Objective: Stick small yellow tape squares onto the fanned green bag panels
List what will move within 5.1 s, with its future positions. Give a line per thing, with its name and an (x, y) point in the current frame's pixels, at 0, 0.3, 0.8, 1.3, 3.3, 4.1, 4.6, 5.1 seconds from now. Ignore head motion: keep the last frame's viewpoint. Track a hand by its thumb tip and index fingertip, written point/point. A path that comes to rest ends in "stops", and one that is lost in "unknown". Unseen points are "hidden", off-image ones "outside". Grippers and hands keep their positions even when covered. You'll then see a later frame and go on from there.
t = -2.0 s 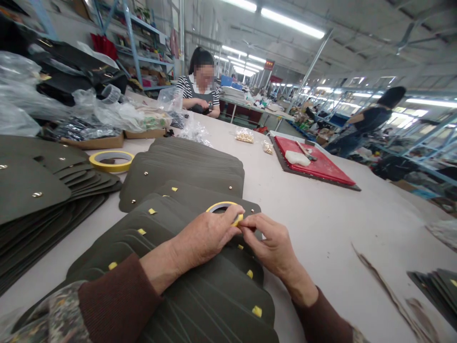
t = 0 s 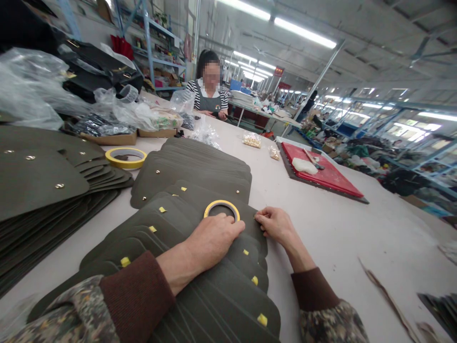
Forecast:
yellow tape roll: (221, 212) (222, 212) (221, 214) (157, 161) outside stops
left hand: (234, 232)/(235, 235) (235, 233)/(235, 235) (234, 234)/(235, 235) (172, 185)/(185, 160) unknown

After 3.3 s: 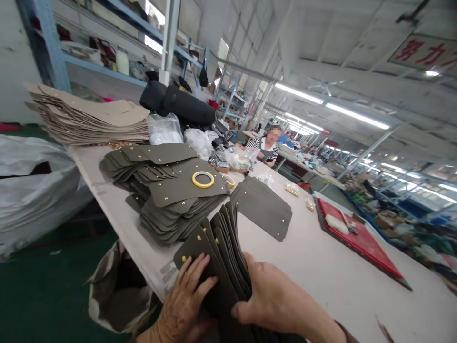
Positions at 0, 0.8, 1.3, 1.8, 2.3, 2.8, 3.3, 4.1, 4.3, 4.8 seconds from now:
stack of green panels with yellow tape squares: (220, 276) (260, 299) (256, 286) (252, 276) (247, 270) (249, 271) (246, 268) (247, 273) (244, 274) (245, 269)
left hand: (210, 310)/(216, 282) (240, 293)/(249, 267) unknown

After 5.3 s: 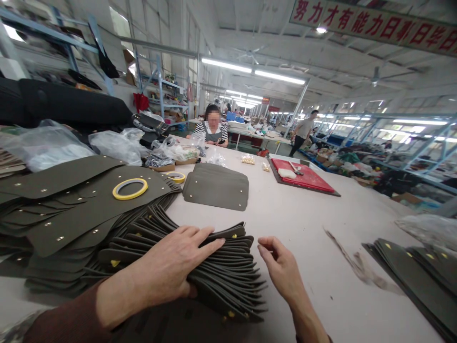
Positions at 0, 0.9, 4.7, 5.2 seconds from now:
stack of green panels with yellow tape squares: (186, 267) (187, 271) hidden (373, 249)
right hand: (257, 249)/(252, 247) (248, 250)/(246, 257) unknown

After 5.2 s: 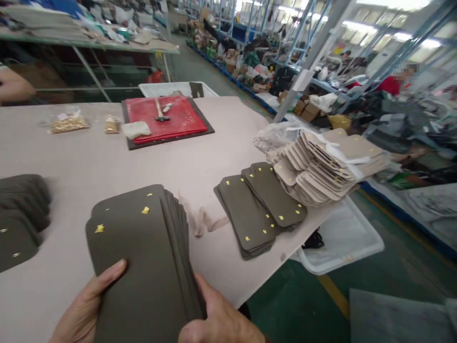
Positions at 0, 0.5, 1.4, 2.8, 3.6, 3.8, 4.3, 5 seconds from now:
stack of green panels with yellow tape squares: (143, 272) (277, 201) (286, 194) (286, 192) (286, 194) (287, 194) (283, 201) (277, 198)
right hand: outside/(183, 274) (317, 223)/(298, 197) (312, 230)/(305, 225) (303, 211)/(305, 209) (308, 200)/(311, 198) (308, 198)/(312, 195) unknown

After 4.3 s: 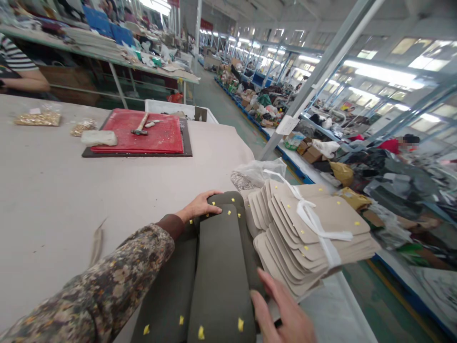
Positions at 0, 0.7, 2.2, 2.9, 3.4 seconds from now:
stack of green panels with yellow tape squares: (225, 272) (218, 266) (231, 258) (234, 257) (230, 255)
left hand: (221, 212)/(222, 196) (223, 211)/(224, 196) (170, 236)/(156, 221) (170, 284)/(156, 266) (215, 249)/(204, 237)

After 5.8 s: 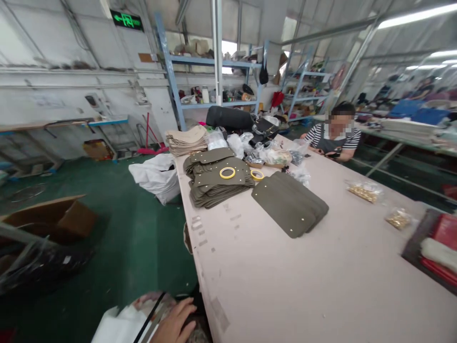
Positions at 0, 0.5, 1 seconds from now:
stack of green panels with metal studs: (290, 203) (290, 203) (285, 213)
left hand: (194, 321)/(199, 312) (219, 218)/(222, 221) (269, 181)/(265, 173)

